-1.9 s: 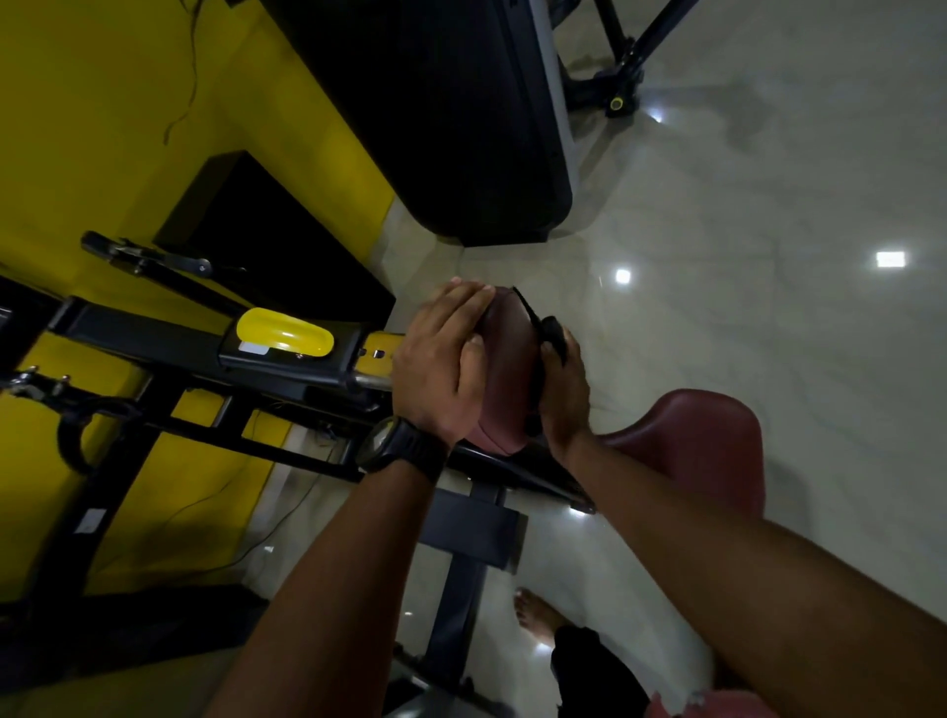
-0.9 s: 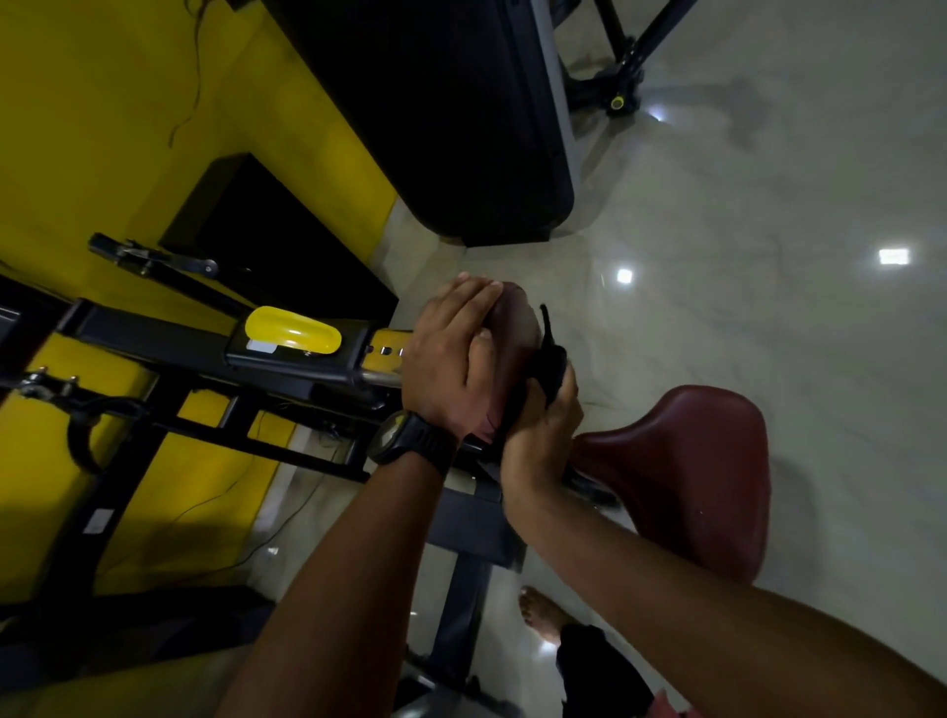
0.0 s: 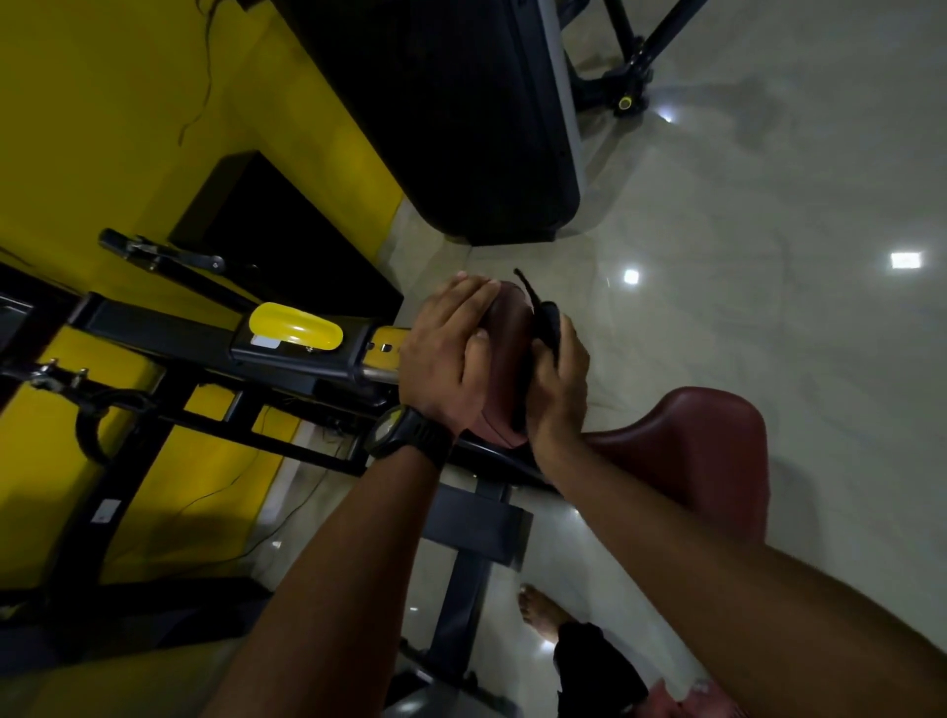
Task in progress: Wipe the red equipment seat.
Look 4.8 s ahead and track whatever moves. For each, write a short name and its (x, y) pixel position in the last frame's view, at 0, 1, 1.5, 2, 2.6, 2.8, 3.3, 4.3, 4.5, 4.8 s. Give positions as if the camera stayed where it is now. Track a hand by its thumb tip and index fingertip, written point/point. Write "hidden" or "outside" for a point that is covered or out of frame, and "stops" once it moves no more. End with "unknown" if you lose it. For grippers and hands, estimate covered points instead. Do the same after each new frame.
dark folded cleaning cloth: (542, 338) (536, 337) (554, 378) (625, 476) (611, 451) (615, 445) (609, 447) (614, 429) (630, 445) (633, 429)
left hand: (477, 326)/(488, 284) (477, 325)/(487, 285) (483, 347)/(487, 292) (552, 502)/(536, 436) (611, 499)/(572, 442) (606, 494)/(581, 432) (595, 482)/(584, 428) (600, 482)/(586, 431) (597, 481)/(581, 430) (608, 488)/(587, 424)
right hand: (532, 333)/(551, 310) (532, 328)/(562, 312) (527, 405)/(579, 346) (609, 498)/(650, 444) (600, 482)/(610, 440) (590, 459)/(599, 423) (584, 470)/(596, 431) (590, 436)/(602, 417) (605, 460)/(624, 432) (602, 430)/(616, 404)

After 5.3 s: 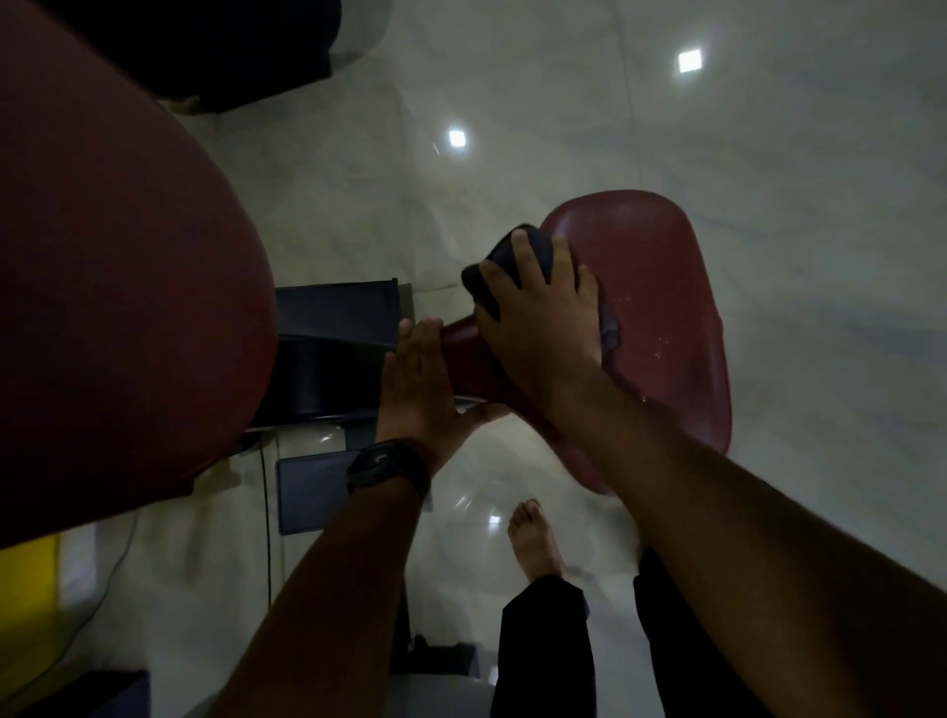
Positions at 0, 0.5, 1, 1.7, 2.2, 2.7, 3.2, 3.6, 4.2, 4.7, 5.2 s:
dark folded cleaning cloth: (525, 281) (540, 312) (553, 290) (530, 289) (535, 279) (565, 316) (568, 340) (569, 267) (596, 260) (608, 234) (611, 206)
left hand: (510, 406)/(438, 318) (501, 404)/(438, 320) (508, 410)/(433, 312) (514, 412)/(448, 321) (513, 408)/(449, 310) (485, 352)/(445, 310) (459, 315)/(457, 332) (470, 316)/(445, 287) (468, 319)/(448, 291) stops
right hand: (480, 305)/(488, 265) (494, 343)/(512, 284) (508, 319)/(527, 261) (489, 320)/(497, 279) (498, 315)/(497, 262) (516, 349)/(531, 286) (520, 387)/(546, 319) (527, 299)/(537, 241) (561, 291)/(582, 237) (569, 266)/(592, 210) (576, 233)/(596, 181)

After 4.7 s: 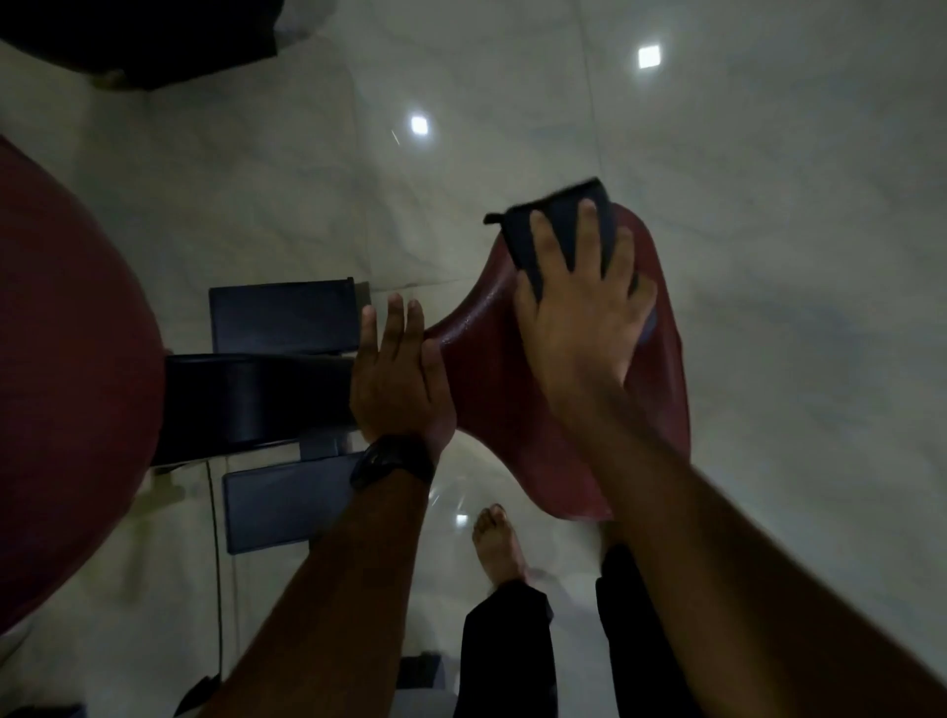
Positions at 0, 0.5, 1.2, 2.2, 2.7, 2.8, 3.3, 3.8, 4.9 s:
dark folded cleaning cloth: (567, 247) (571, 217) (526, 285) (547, 270) (517, 288) (490, 310) (509, 276) (552, 258) (586, 243)
left hand: (420, 336)/(404, 302) (418, 336)/(406, 306) (421, 330)/(410, 312) (444, 338)/(427, 299) (446, 338)/(426, 304) (451, 340)/(427, 304) (442, 336)/(426, 303) stops
right hand: (527, 281)/(550, 221) (534, 245)/(555, 190) (481, 324)/(487, 266) (499, 299)/(509, 234) (473, 325)/(480, 272) (447, 351)/(451, 304) (467, 318)/(466, 267) (502, 293)/(519, 232) (540, 274)/(553, 216)

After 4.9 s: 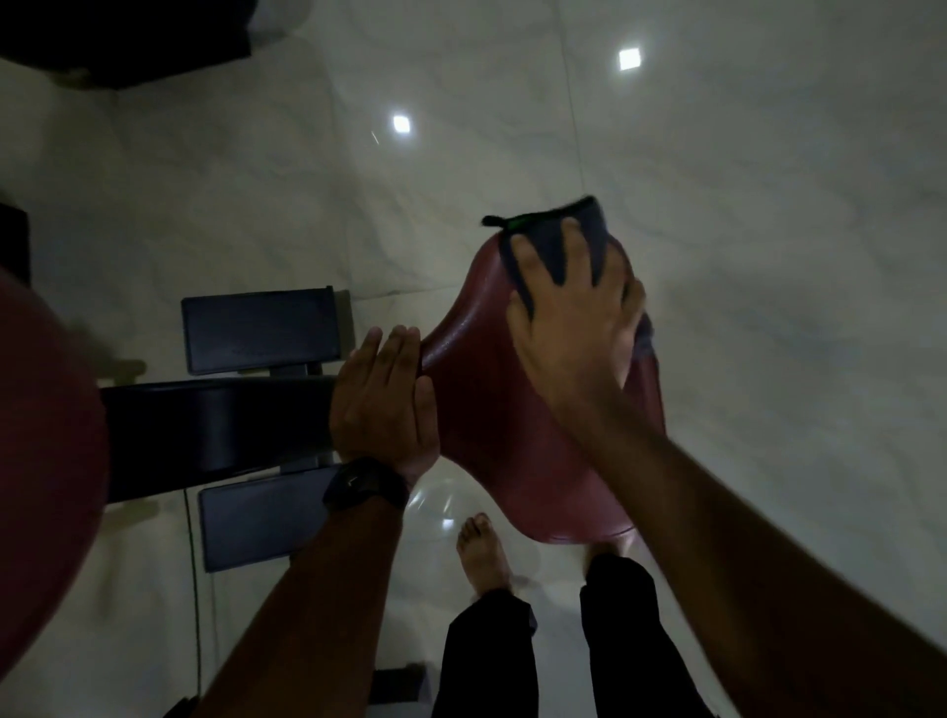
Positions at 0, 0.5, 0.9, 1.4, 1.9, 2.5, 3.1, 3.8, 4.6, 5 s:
dark folded cleaning cloth: (564, 266) (578, 295) (611, 292) (595, 268) (566, 228) (594, 243) (618, 274) (535, 347) (608, 348) (503, 291)
right hand: (519, 297)/(531, 238) (523, 321)/(552, 263) (562, 319)/(597, 263) (549, 293)/(586, 233) (531, 256)/(552, 200) (556, 265)/(587, 210) (577, 293)/(610, 244) (489, 390)/(496, 324) (559, 376)/(594, 324) (468, 336)/(468, 279)

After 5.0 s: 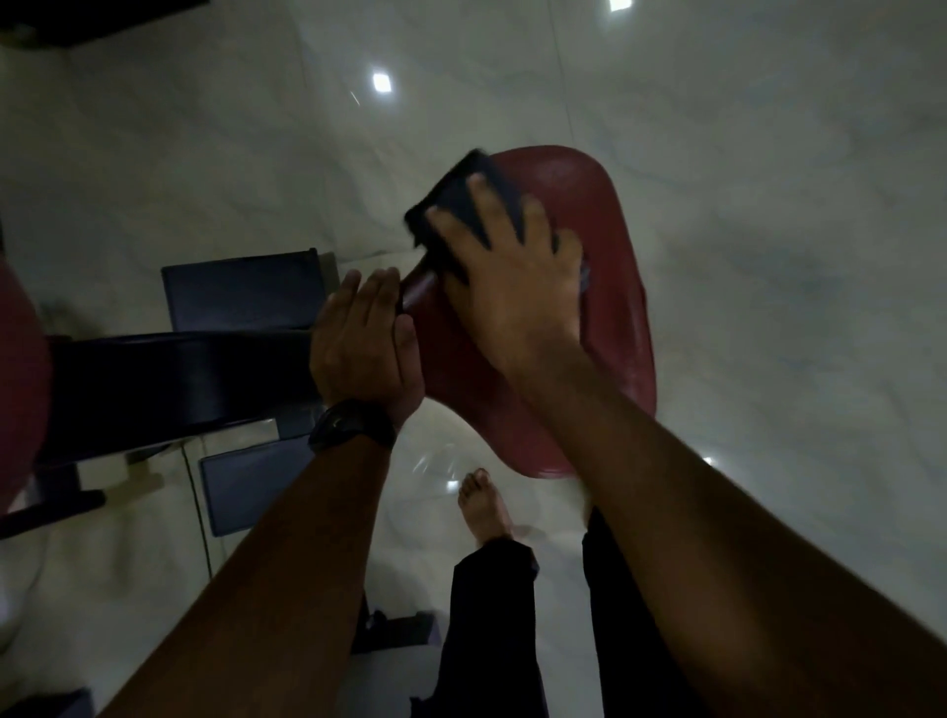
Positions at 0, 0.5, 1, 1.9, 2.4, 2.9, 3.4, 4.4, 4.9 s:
dark folded cleaning cloth: (482, 222) (512, 227) (532, 223) (547, 348) (554, 355) (554, 366) (554, 372) (638, 325) (627, 309)
right hand: (449, 273)/(445, 212) (485, 277)/(485, 212) (505, 267)/(506, 198) (488, 388)/(511, 322) (493, 396)/(520, 331) (491, 402)/(520, 340) (494, 409)/(518, 348) (584, 351)/(630, 305) (568, 346)/(614, 291)

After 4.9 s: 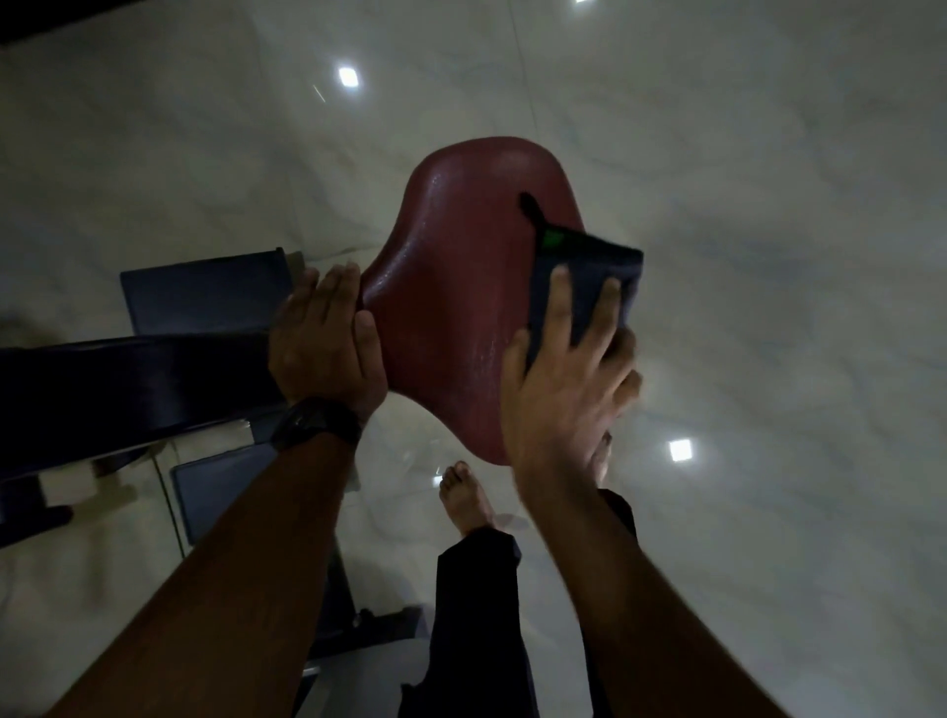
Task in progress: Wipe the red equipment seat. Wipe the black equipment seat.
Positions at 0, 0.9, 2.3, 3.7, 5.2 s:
dark folded cleaning cloth: (582, 296) (533, 316) (400, 263) (478, 273) hidden
left hand: (356, 305)/(342, 265) (357, 305)/(344, 265) (360, 302)/(340, 268) (383, 270)/(413, 297) unknown
right hand: (527, 335)/(569, 279) (486, 355)/(517, 296) (373, 315)/(358, 256) (440, 337)/(472, 235) unknown

